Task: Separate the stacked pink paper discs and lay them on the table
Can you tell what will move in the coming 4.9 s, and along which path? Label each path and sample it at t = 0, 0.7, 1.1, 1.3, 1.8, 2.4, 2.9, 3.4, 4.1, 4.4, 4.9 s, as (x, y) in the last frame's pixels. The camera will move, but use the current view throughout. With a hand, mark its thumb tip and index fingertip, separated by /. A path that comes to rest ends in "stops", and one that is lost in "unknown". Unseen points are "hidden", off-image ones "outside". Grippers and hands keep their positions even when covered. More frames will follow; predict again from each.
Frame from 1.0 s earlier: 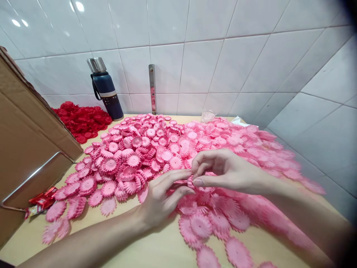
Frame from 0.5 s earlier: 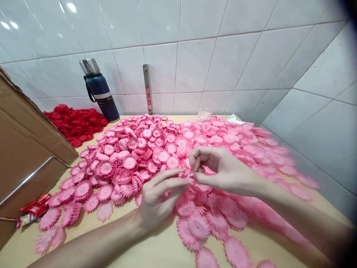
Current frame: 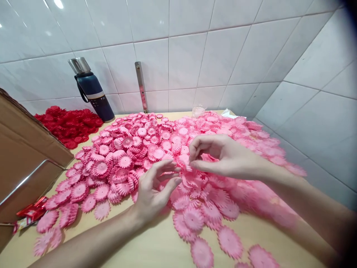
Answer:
stack of pink paper discs: (176, 172) (179, 180) (174, 172) (178, 171) (178, 173) (178, 172) (179, 173) (178, 174) (176, 171) stops
left hand: (178, 180)/(175, 162) (183, 187)/(186, 191) (173, 174)/(176, 174) (175, 178)/(179, 176) (182, 183)/(179, 176) (177, 179)/(177, 166) (179, 182)/(180, 169) (178, 181)/(178, 179) (175, 176)/(177, 171) stops
right hand: (197, 165)/(195, 162) (200, 160)/(196, 164) (194, 170)/(194, 167) (190, 172)/(186, 176) (186, 168)/(183, 172) (185, 177)/(182, 175) (187, 178)/(184, 179) (190, 177)/(186, 182) (190, 171)/(187, 176) (189, 170)/(189, 174) (184, 180)/(180, 182)

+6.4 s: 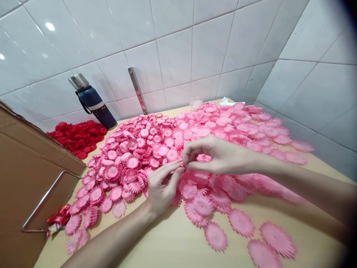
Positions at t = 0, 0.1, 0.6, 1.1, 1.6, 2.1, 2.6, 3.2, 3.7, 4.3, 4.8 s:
stack of pink paper discs: (182, 165) (183, 165) (183, 162) (184, 164) (186, 171) (184, 165) (183, 167) (178, 173) (181, 167) (170, 169) (180, 166)
left hand: (182, 170)/(187, 164) (182, 170)/(187, 164) (178, 169)/(181, 164) (181, 169)/(183, 167) (179, 171)/(181, 175) (180, 170)/(182, 168) (186, 173)/(182, 170) (190, 177)/(190, 167) (180, 170)/(182, 169) (170, 171)/(172, 158) (176, 171)/(181, 164)
right hand: (191, 166)/(186, 168) (193, 166)/(187, 169) (201, 156)/(198, 158) (197, 163)/(193, 169) (208, 132)/(199, 132) (199, 146)/(200, 147) (185, 164)/(190, 162) (182, 181)/(185, 176) (185, 155)/(192, 150) (183, 158)/(184, 148) (195, 156)/(180, 167)

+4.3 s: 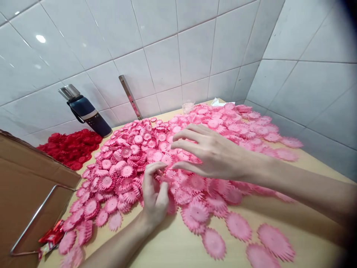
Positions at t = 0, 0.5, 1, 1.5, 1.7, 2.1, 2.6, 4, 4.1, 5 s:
stack of pink paper discs: (163, 177) (172, 173) (172, 172) (175, 171) (176, 172) (173, 173) (176, 172) (172, 168) (172, 170) (174, 176)
left hand: (164, 178)/(164, 166) (169, 178)/(174, 172) (171, 176)/(174, 168) (174, 177)/(179, 171) (174, 176)/(177, 174) (170, 175)/(174, 171) (172, 175)/(174, 169) (170, 175)/(172, 170) (170, 175)/(170, 170) (171, 177)/(172, 173)
right hand: (174, 166)/(175, 155) (186, 163)/(172, 174) (176, 176)/(171, 170) (183, 171)/(178, 172) (185, 172)/(180, 176) (183, 171)/(176, 177) (186, 175)/(176, 179) (177, 164)/(173, 164) (178, 163)/(174, 161) (182, 177)/(178, 181)

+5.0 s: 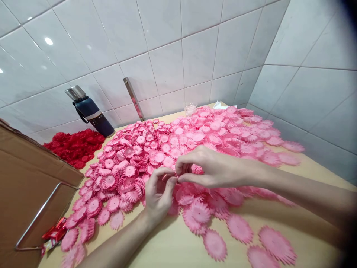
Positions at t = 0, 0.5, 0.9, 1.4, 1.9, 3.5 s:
left hand: (174, 177)/(175, 173) (177, 178)/(175, 172) (175, 174)/(172, 171) (180, 182)/(179, 175) (162, 155)/(162, 148) (131, 140)/(133, 138)
right hand: (184, 177)/(181, 182) (188, 174)/(180, 179) (194, 154)/(189, 158) (195, 135)/(199, 140) (193, 144)/(202, 150) (169, 159)/(170, 167)

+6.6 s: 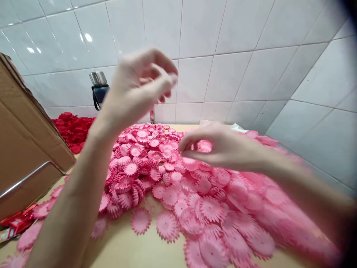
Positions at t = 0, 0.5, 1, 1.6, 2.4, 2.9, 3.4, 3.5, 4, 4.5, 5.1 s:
stack of pink paper discs: hidden (167, 166) (190, 137) (194, 123) (206, 118) (213, 120) (230, 114) (237, 113) (211, 153) (188, 173) (182, 177)
left hand: (168, 75)/(176, 76) (183, 129)/(183, 132) (188, 131)/(187, 132) (197, 132)/(197, 120) (205, 126)/(209, 128) (213, 136)/(224, 116) (230, 133)/(257, 97) (237, 132)/(266, 103) (215, 165)/(214, 144) (192, 181)/(189, 169) (194, 189)/(185, 170)
right hand: (186, 155)/(179, 155) (178, 169)/(174, 177) (191, 142)/(190, 138) (199, 134)/(194, 131) (216, 117)/(208, 129) (215, 124)/(209, 131) (237, 119)/(227, 125) (238, 118)/(232, 123) (228, 157)/(241, 166) (203, 177)/(210, 177) (197, 182)/(203, 194)

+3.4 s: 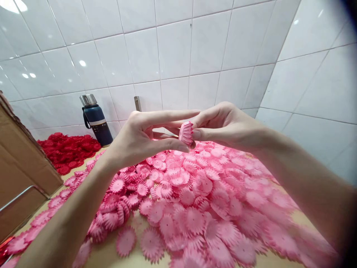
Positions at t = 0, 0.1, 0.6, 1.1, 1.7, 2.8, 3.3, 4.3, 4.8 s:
stack of pink paper discs: (187, 133) (190, 132) (179, 166) (170, 186) (165, 190) (178, 182) (176, 184) (172, 190) (173, 196)
left hand: (189, 149)/(202, 121) (192, 148)/(206, 125) (183, 177)/(181, 158) (175, 194)/(171, 181) (176, 201)/(166, 183) (168, 186)/(168, 188) (174, 192)/(178, 200) (177, 198)/(179, 207) (179, 203)/(173, 211)
right hand: (191, 138)/(188, 142) (192, 137)/(190, 140) (193, 168)/(201, 176) (183, 188)/(189, 188) (177, 194)/(184, 205) (178, 178)/(184, 187) (174, 191)/(188, 201) (174, 194)/(178, 204) (211, 136)/(213, 131)

